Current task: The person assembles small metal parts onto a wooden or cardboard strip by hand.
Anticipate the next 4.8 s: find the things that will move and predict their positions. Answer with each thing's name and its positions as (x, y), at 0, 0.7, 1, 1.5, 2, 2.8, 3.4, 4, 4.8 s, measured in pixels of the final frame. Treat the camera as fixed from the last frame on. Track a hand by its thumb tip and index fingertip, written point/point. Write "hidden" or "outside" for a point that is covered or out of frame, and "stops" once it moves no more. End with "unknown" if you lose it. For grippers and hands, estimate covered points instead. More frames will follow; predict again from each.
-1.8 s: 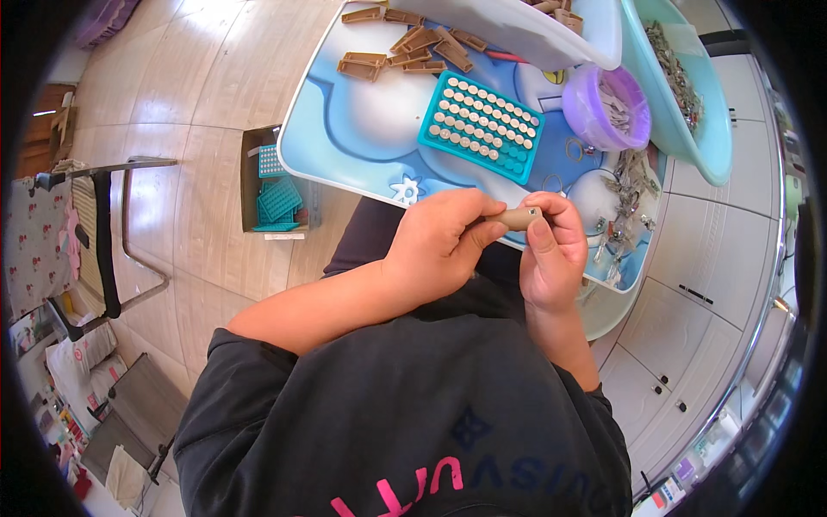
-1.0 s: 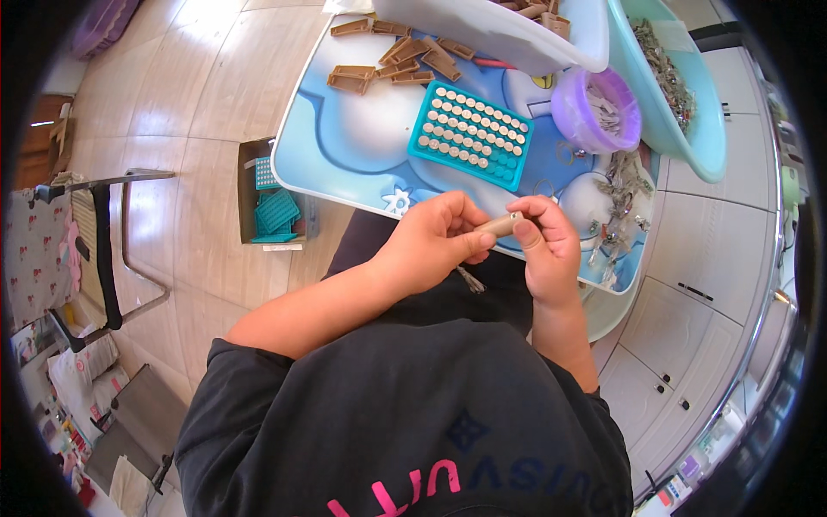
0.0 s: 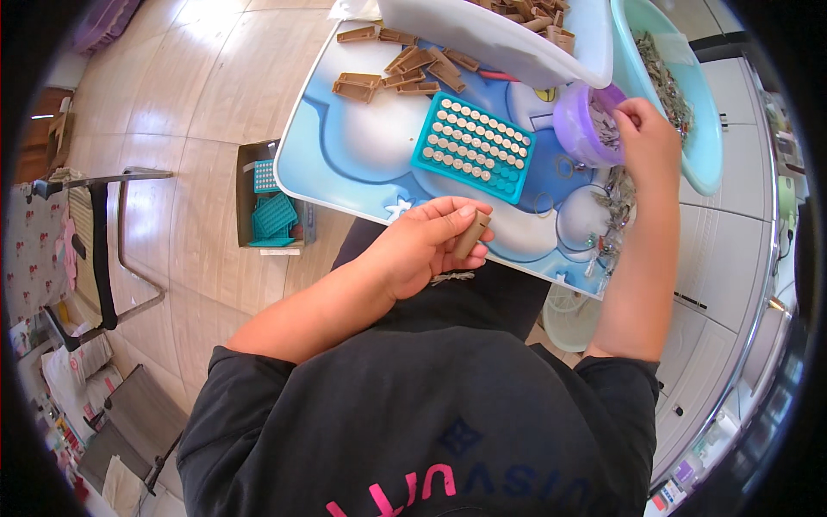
brown cork-shaped light with wire string: (470, 235) (482, 237) (483, 235) (483, 243) (485, 240) (482, 241) (605, 283) (596, 320) hidden
left hand: (470, 211)/(489, 212) (478, 210)/(498, 219) (478, 211)/(496, 218) (484, 217)/(500, 222) (484, 214)/(499, 221) (472, 208)/(469, 219) (392, 63)/(374, 31) (387, 68)/(377, 54) (389, 78)/(379, 70)
right hand: (619, 116)/(620, 117) (506, 234)/(512, 230) (501, 237)/(510, 230) (501, 234)/(512, 231) (502, 232)/(510, 228) (472, 248)/(505, 255) (615, 302)/(592, 296) (596, 318)/(592, 329) (646, 313)/(643, 313)

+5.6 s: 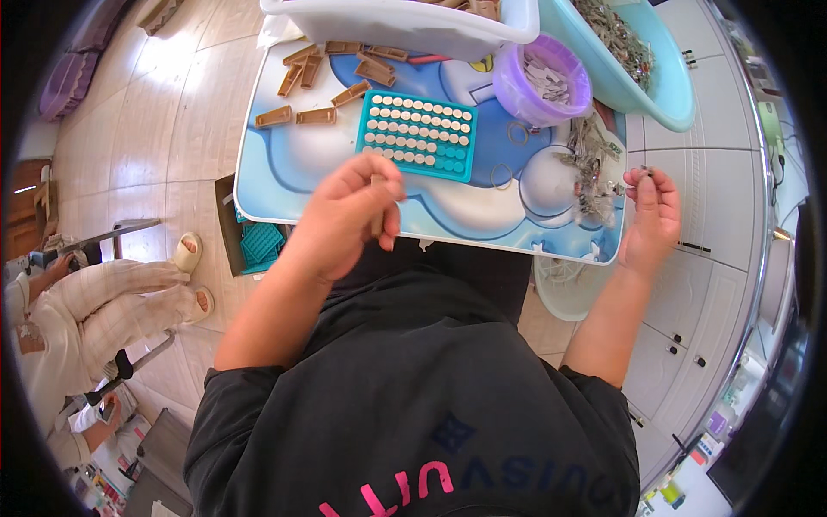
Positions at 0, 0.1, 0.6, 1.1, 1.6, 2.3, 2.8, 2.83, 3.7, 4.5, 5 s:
brown plastic casing half: (377, 213) (408, 208) hidden hidden hidden hidden hidden hidden hidden (433, 217) (441, 225)
LED wire string with switch: (640, 177) (641, 179) (501, 178) (510, 190) (508, 224) (497, 226) (480, 225) (479, 225) (473, 240) (467, 267) (444, 267)
LED wire string with switch: hidden hidden hidden (526, 196) (530, 214) (539, 199) (521, 201) stops
left hand: (398, 184)/(399, 176) (428, 209)/(434, 202) (485, 224)/(487, 200) (497, 214)/(496, 189) (515, 206)/(510, 209) (497, 202)/(499, 207) (490, 237)/(489, 230) (488, 240)/(488, 232) (490, 227)/(478, 228) (417, 170)/(451, 180) (426, 187)/(460, 185)
right hand: (635, 181)/(640, 171) (642, 186)/(644, 173) (554, 194)/(562, 178) (533, 207)/(544, 205) (539, 229)/(546, 222) (543, 212)/(553, 201) (531, 205)/(540, 204) (532, 204)/(541, 203) (498, 213)/(509, 213) (473, 218)/(477, 215) (458, 212)/(462, 204)

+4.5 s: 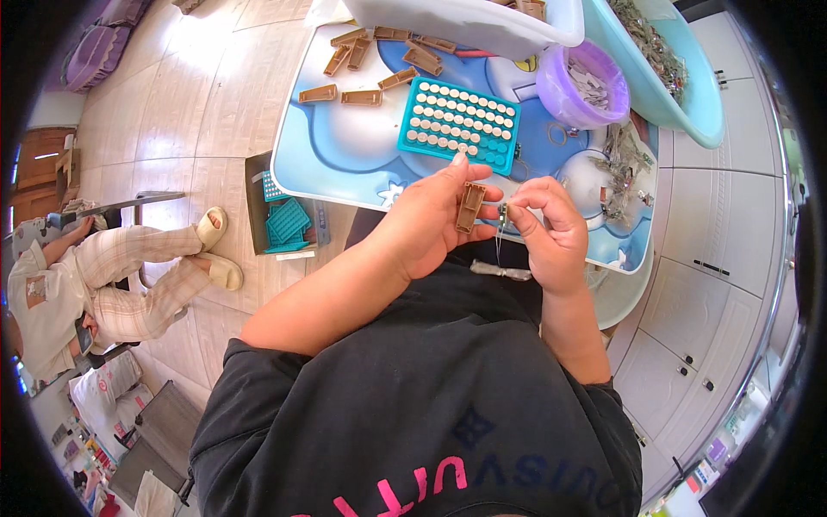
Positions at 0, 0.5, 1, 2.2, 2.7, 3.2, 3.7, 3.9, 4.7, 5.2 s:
brown plastic casing half: (470, 207) (477, 215) (482, 221) (469, 191) (468, 186) (469, 182) (462, 193) (467, 201) (447, 185) (448, 182)
LED wire string with switch: (500, 258) (477, 257) (481, 255) (476, 221) (476, 214) (470, 214) (456, 226) (463, 234) (443, 221) (444, 222)
left hand: (458, 158)/(490, 172) (466, 176)/(498, 178) (479, 191)/(498, 183) (463, 169)/(474, 153) (460, 163)/(471, 147) (463, 166)/(474, 150) (458, 173)/(468, 157) (463, 180)/(472, 164) (437, 169)/(449, 159) (438, 168)/(448, 156)
right hand: (510, 210)/(513, 208) (495, 203)/(500, 196) (499, 204)/(505, 195) (475, 228)/(491, 218) (480, 222)/(494, 216) (472, 222)/(474, 205) (471, 215)/(472, 198) (483, 198)/(487, 185) (486, 161)/(486, 148) (463, 180)/(465, 168)

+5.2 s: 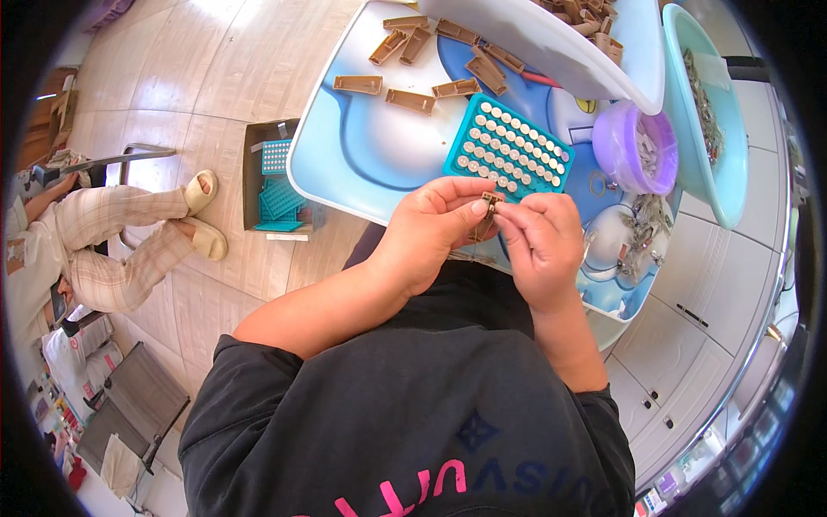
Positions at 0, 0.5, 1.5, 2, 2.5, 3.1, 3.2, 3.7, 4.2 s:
brown plastic casing half: (486, 216) (487, 212) (487, 211) (485, 217) (471, 214) (459, 213) (468, 216) (501, 241) (500, 248)
brown plastic casing cover: (410, 100) (410, 100) (410, 100) (410, 100) (410, 100) (440, 94) (473, 133) (518, 234) (511, 253)
LED wire string with switch: (473, 257) (475, 256) (475, 256) (473, 257) (461, 257) (476, 267) (478, 269) (490, 278) (489, 285)
left hand: (479, 200)/(490, 186) (480, 197)/(491, 183) (481, 196)/(492, 182) (482, 198)/(492, 188) (469, 198)/(479, 188) (460, 186)/(474, 185) (466, 183)/(481, 184) (516, 223)/(522, 216) (498, 199)/(528, 220)
right hand: (502, 218)/(509, 209) (517, 201)/(527, 194) (517, 202)/(528, 196) (502, 210)/(510, 202) (497, 177)/(500, 160) (462, 104)/(450, 88) (487, 137)/(482, 123) (513, 254)/(531, 229) (504, 279)/(533, 239)

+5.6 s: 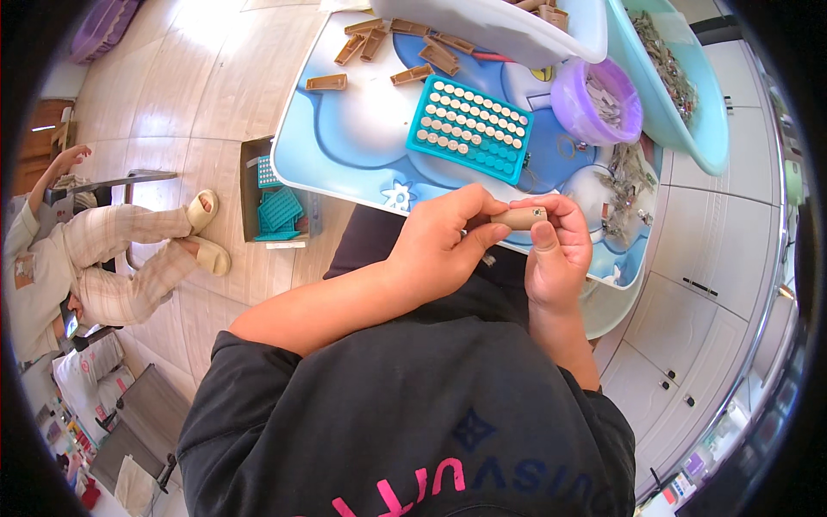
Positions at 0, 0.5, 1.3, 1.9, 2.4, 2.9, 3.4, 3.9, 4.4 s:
brown plastic casing half: (519, 221) (496, 225) (490, 221) (479, 213) (484, 220) (486, 223) (487, 221) (487, 222) (491, 228)
brown plastic casing cover: (519, 217) (496, 222) (490, 218) (479, 212) (484, 219) (486, 222) (487, 220) (487, 220) (491, 227)
LED wire string with switch: (488, 258) (484, 271) (487, 262) (479, 249) (467, 279) (474, 279) (477, 275) (477, 278) (464, 286)
left hand: (499, 231)/(500, 214) (493, 202)/(512, 202) (488, 193)/(505, 193) (473, 188)/(497, 190) (481, 195)/(502, 197) (483, 198)/(500, 202) (482, 195)/(499, 202) (482, 197)/(499, 200) (485, 197)/(505, 209)
right hand: (540, 223)/(536, 202) (589, 156)/(589, 145) (619, 96)/(615, 85) (515, 209)/(518, 201) (506, 217)/(514, 210) (513, 217)/(518, 212) (509, 214)/(514, 212) (510, 215)/(517, 212) (517, 214)/(517, 202)

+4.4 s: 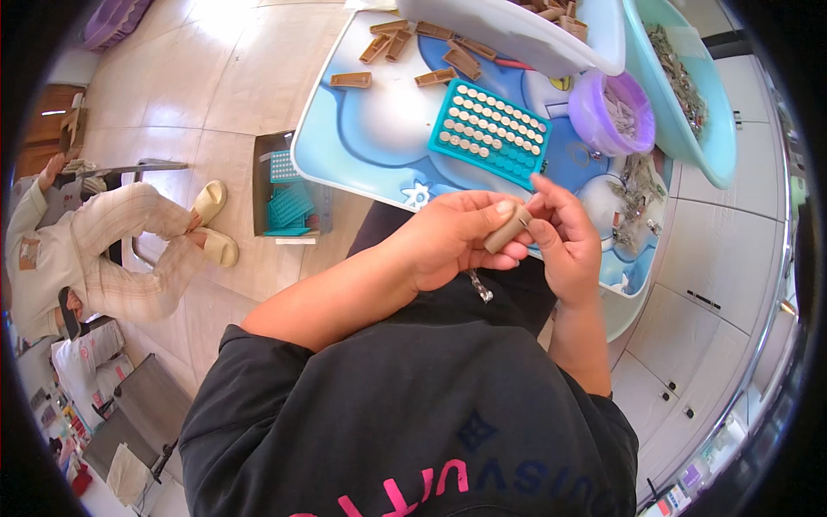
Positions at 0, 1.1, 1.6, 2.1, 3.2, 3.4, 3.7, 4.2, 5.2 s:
brown plastic casing half: (375, 49) (382, 45) (438, 142) (500, 203) (488, 203) (490, 204) (496, 218) (498, 219) (501, 225)
LED wire string with switch: (572, 216) (572, 216) (570, 205) (544, 274) (495, 266) (518, 259) (509, 271) (471, 280) (483, 277)
left hand: (503, 199)/(521, 212) (383, 49)/(371, 38) (436, 120)/(456, 113) (540, 211)/(534, 188) (524, 197)/(528, 200) (528, 198)/(530, 199) (535, 221)/(533, 215) (495, 177)/(529, 186) (503, 200)/(518, 185)
right hand: (534, 217)/(534, 206) (635, 312)/(639, 313) (567, 195)/(571, 188) (552, 240)/(556, 239) (537, 231)/(546, 230) (536, 234)/(546, 233) (542, 228)/(551, 227) (517, 218)/(529, 217) (517, 216)/(531, 213)

